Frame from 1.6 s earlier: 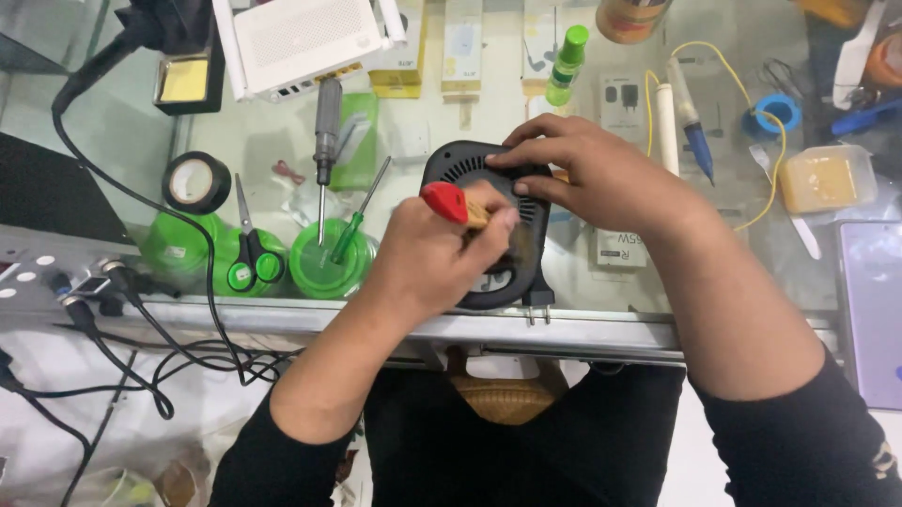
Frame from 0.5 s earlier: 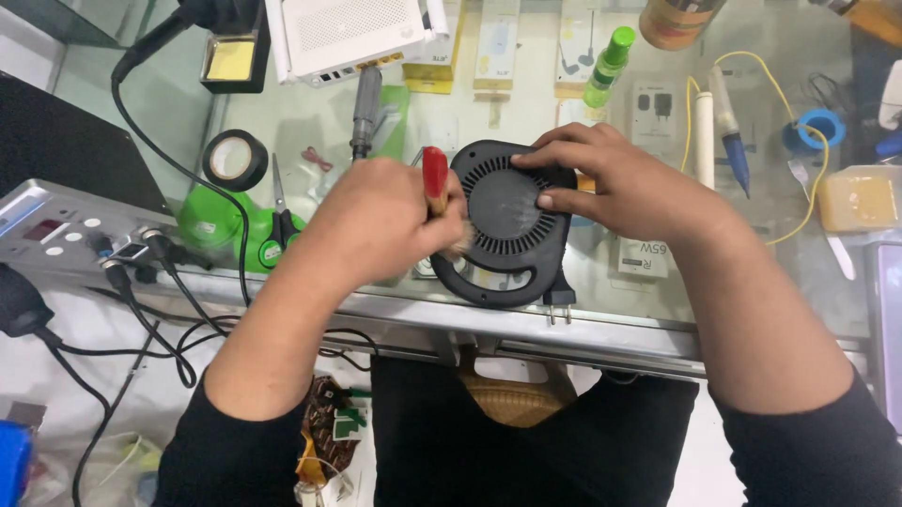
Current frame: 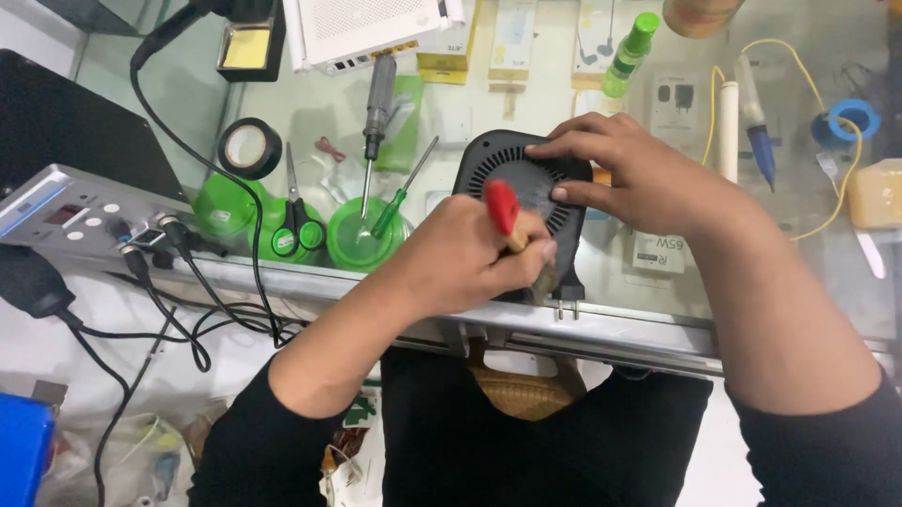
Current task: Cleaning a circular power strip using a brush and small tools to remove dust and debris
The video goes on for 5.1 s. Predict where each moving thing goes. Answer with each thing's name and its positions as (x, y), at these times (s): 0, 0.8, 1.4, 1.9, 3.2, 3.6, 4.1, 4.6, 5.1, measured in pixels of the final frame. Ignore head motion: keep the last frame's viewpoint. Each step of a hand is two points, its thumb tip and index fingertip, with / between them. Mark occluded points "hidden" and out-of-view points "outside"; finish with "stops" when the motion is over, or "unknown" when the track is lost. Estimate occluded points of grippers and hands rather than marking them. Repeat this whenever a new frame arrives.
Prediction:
black round power strip reel: (521, 211) (514, 217) (518, 235) (514, 234) (513, 240) (510, 234) (505, 224) (485, 231) (524, 232)
wooden paintbrush with red tip: (517, 232) (426, 321) (403, 232) (475, 158) (542, 121) (476, 129) (377, 211) (340, 222) (354, 210)
left hand: (546, 247)/(545, 261) (464, 315)/(479, 307) (435, 226)/(446, 240) (518, 173)/(496, 189) (578, 108)/(536, 131) (488, 115)/(473, 144) (398, 197)/(405, 165) (346, 203)/(366, 187) (359, 197)/(376, 169)
right hand: (558, 194)/(528, 151) (554, 192)/(521, 153) (551, 201)/(513, 164) (548, 208)/(531, 128) (544, 207)/(560, 70) (546, 208)/(559, 81) (545, 166)/(537, 86) (521, 320)/(487, 228) (572, 267)/(585, 201)

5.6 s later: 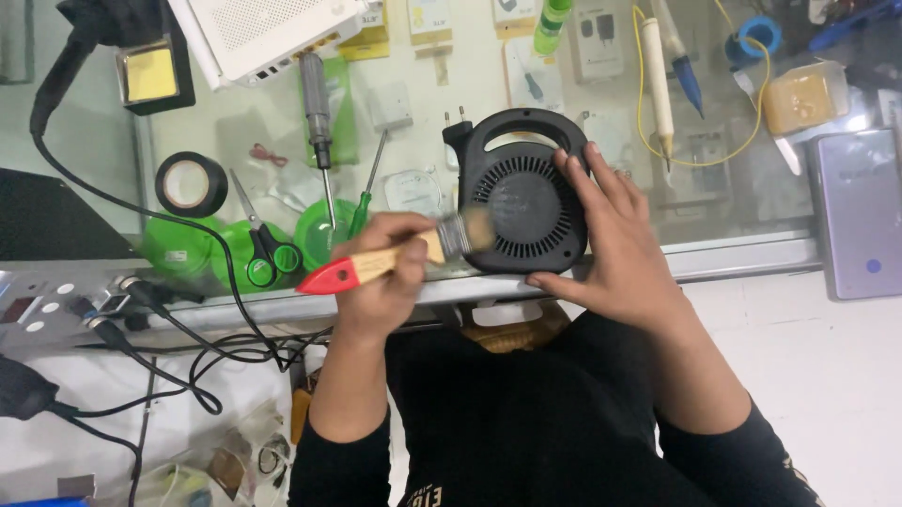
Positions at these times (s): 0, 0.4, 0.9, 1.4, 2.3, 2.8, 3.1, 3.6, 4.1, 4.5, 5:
wooden paintbrush with red tip: (399, 255) (531, 234) (529, 254) (462, 234) (410, 205) (512, 164) (501, 150) (482, 138) (503, 131) (503, 130) (502, 124)
left hand: (427, 244)/(431, 232) (566, 221)/(529, 236) (564, 218)/(525, 255) (477, 212)/(456, 235) (441, 189)/(439, 194) (520, 177)/(498, 170) (519, 167)/(495, 158) (512, 139)/(498, 133) (526, 146)/(493, 150) (531, 146)/(495, 152) (533, 131)/(535, 121)
right hand: (523, 285)/(561, 159) (530, 266)/(535, 187) (532, 268)/(542, 188) (529, 273)/(536, 191) (531, 276)/(533, 196) (531, 275)/(535, 196) (530, 275)/(535, 196) (531, 274)/(536, 196) (532, 275)/(535, 195) (531, 277)/(535, 196) (532, 276)/(533, 206)

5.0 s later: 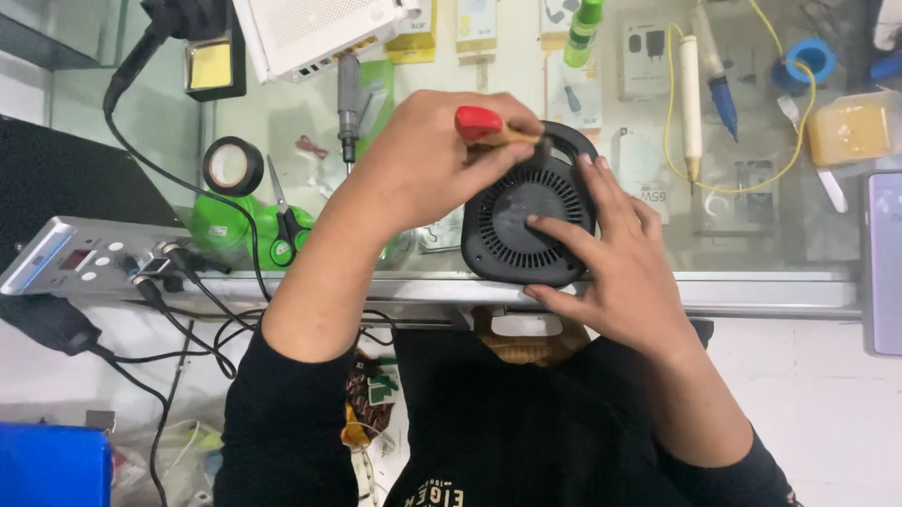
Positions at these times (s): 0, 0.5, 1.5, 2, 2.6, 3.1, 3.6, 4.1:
black round power strip reel: (530, 206) (533, 214) (518, 208) (513, 216) (513, 214) (510, 213) (520, 220) (520, 219)
wooden paintbrush with red tip: (500, 132) (570, 140) (742, 167) (619, 139) (573, 133) (622, 154) (630, 177) (603, 156)
left hand: (529, 142)/(535, 133) (565, 168)/(547, 180) (528, 282)/(532, 196) (565, 289)/(530, 223) (565, 288)/(532, 223) (564, 294)/(532, 223) (554, 291)/(545, 244) (553, 292)/(544, 245)
right hand: (526, 287)/(534, 217) (527, 286)/(532, 223) (650, 189)/(705, 168) (576, 169)/(574, 146) (564, 164)/(547, 153) (588, 179)/(599, 167) (589, 183)/(599, 163) (578, 186)/(582, 170)

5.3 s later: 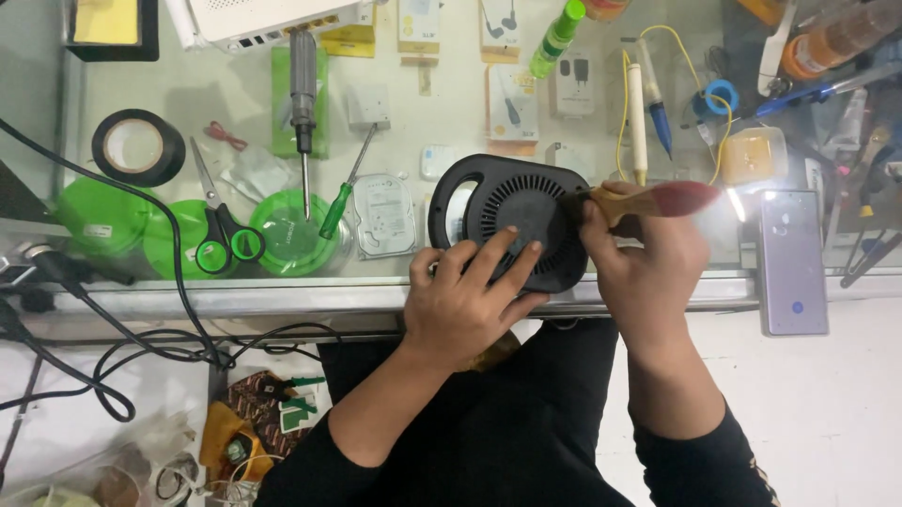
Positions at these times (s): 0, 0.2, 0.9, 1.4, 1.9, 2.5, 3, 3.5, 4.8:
black round power strip reel: (510, 224) (506, 225) (508, 229) (512, 221) (511, 223) (508, 194) (572, 216) (564, 224) (576, 238)
wooden paintbrush with red tip: (631, 203) (616, 163) (635, 198) (670, 250) (501, 365) (422, 367) (521, 362) (540, 397) (462, 338)
left hand: (548, 289)/(537, 247) (547, 292)/(533, 248) (541, 293)/(532, 250) (538, 289)/(533, 246) (522, 367)/(529, 318) (435, 380)/(448, 343) (548, 360)/(571, 323) (583, 368)/(592, 359) (494, 309)/(489, 329)
right hand: (584, 202)/(603, 186) (570, 183)/(592, 182) (610, 193)/(618, 182) (620, 246)/(633, 234) (525, 407)/(518, 357) (525, 267)/(551, 104) (668, 245)/(586, 187) (666, 247)/(575, 213) (635, 243)/(549, 215)

